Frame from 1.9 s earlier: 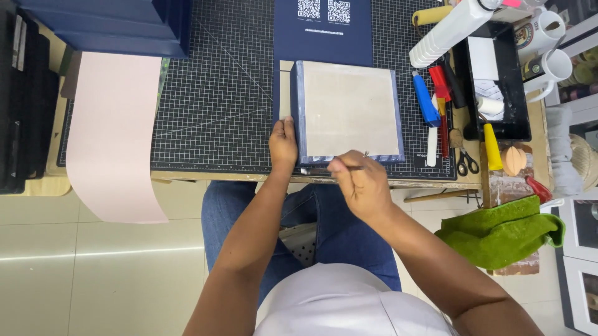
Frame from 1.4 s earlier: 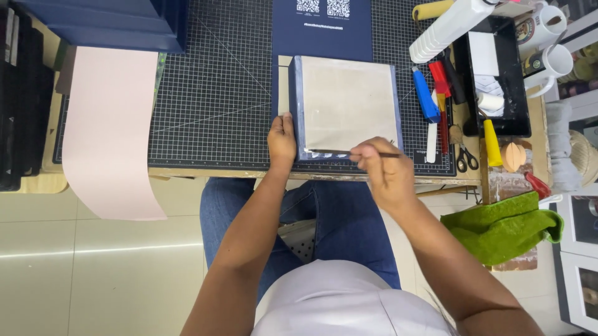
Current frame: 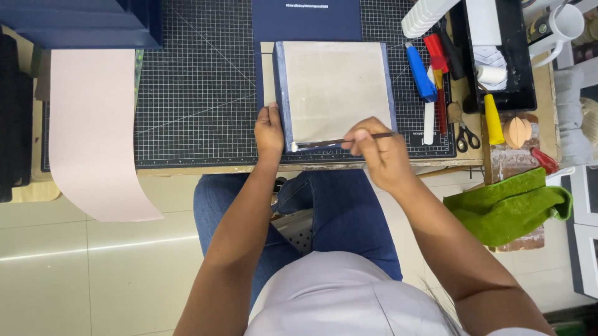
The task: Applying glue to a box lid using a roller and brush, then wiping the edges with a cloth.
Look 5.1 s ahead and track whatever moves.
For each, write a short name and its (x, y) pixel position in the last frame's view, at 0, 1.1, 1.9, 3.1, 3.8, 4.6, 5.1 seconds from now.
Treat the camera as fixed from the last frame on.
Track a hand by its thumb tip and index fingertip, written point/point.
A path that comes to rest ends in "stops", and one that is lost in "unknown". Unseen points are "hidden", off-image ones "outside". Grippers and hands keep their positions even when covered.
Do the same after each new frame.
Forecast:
thin brown glue brush: (344, 141) (375, 135) (382, 135) (427, 131) (435, 130) (452, 127) (460, 122)
right hand: (360, 128)/(348, 138) (388, 123)/(375, 134) (397, 124)/(385, 135) (443, 117)/(427, 128) (452, 118)/(438, 128) (466, 118)/(451, 127) (491, 110)/(467, 115)

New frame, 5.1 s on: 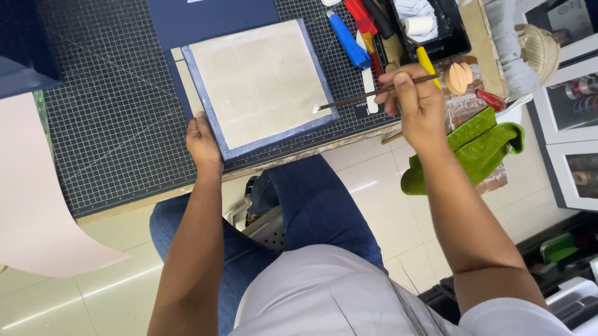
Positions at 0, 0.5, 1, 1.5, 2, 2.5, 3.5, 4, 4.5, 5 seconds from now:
thin brown glue brush: (377, 92) (378, 98) (386, 97) (385, 100) (389, 99) (381, 97) hidden hidden hidden outside
right hand: (402, 74)/(382, 84) (400, 75)/(385, 91) (407, 75)/(392, 88) (409, 76)/(394, 89) (411, 75)/(398, 89) (407, 72)/(393, 87) outside/(424, 6) unknown

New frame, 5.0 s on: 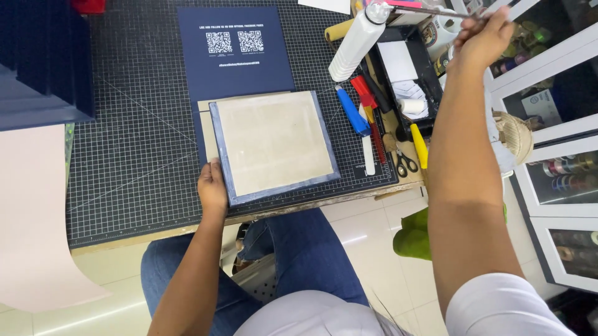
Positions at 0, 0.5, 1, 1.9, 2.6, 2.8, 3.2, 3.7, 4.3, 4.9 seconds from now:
thin brown glue brush: (432, 12) (423, 28) (285, 131) (296, 149) (273, 120) (284, 171) (275, 175) (293, 170) (291, 124) (309, 174)
right hand: (506, 13)/(488, 20) (463, 42)/(447, 46) (286, 127)/(286, 132) (280, 158)/(285, 164) (258, 134)/(260, 138) (268, 188)/(273, 192) (254, 191)/(262, 194) (287, 173)/(292, 180) (287, 140)/(291, 142) (300, 197)/(306, 192)

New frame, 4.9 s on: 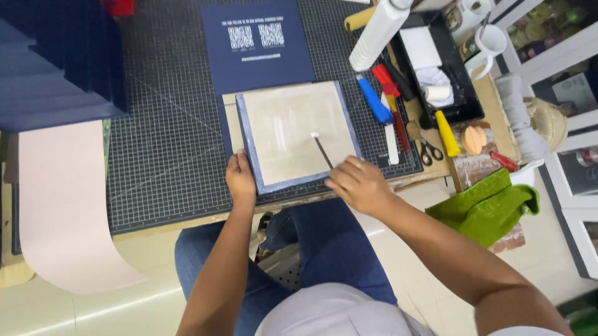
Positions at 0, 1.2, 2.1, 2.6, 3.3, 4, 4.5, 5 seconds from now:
thin brown glue brush: (329, 162) (348, 115) (406, 127) (332, 142) (484, 106) stops
left hand: (240, 152)/(247, 158) (238, 150)/(245, 153) (240, 149)/(249, 152) (239, 154)/(247, 160) (239, 151)/(248, 160) (246, 152)/(253, 150) (248, 147)/(256, 149) (248, 149)/(259, 155)
right hand: (325, 182)/(330, 177) (356, 132)/(352, 130) (464, 118)/(437, 128) (347, 174)/(346, 166) (546, 132)/(519, 132) (575, 178)/(547, 192) (491, 200)/(503, 210) (567, 203)/(553, 205)

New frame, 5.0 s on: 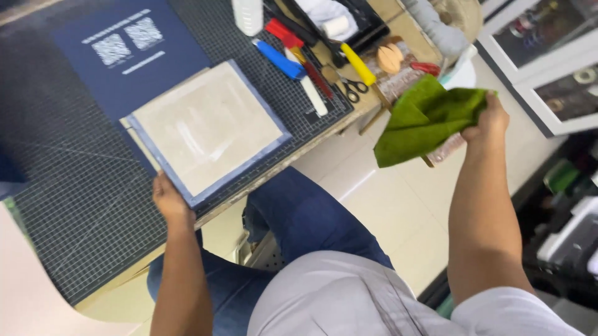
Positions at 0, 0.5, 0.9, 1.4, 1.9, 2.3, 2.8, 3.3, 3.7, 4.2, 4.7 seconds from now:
blue-edged cardboard box lid: (207, 133) (208, 134) (206, 137) (201, 144) (201, 145) (204, 146) (204, 144) (196, 142) (201, 140) stops
green cloth: (428, 119) (419, 118) (420, 122) (346, 121) (307, 128) (309, 130) (325, 139) (317, 176) (326, 158) (302, 161) (295, 161)
left hand: (160, 166)/(176, 166) (163, 167)/(179, 168) (148, 171)/(168, 169) (139, 175)/(156, 177) (140, 173)/(160, 180) (142, 177)/(159, 181) (145, 179)/(158, 182) (144, 183)/(159, 188) (153, 181)/(168, 187) (161, 182)/(177, 189) (162, 179)/(180, 183)
right hand: (491, 86)/(483, 93) (407, 147)/(410, 121) (400, 139)/(415, 138) (271, 91)/(274, 80) (243, 73)/(234, 72) (252, 87)/(242, 92) (288, 144)/(279, 149) (298, 173)/(295, 168) (323, 145)/(334, 143) (289, 139)/(293, 134) (283, 137)/(286, 140)

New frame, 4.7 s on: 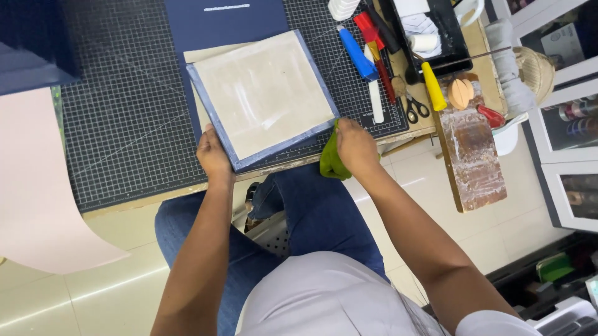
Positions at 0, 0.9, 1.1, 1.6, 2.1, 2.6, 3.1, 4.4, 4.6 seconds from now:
green cloth: (334, 157) (322, 181) (319, 183) (302, 196) (315, 183) (316, 171) (315, 171) (320, 186) (320, 186)
right hand: (341, 129)/(340, 133) (254, 175)/(256, 171) (246, 178)/(249, 174) (296, 187)/(299, 181) (310, 163)/(314, 155) (323, 141)/(319, 136) (320, 143)/(314, 138) (264, 173)/(258, 171) (262, 176)/(255, 171)

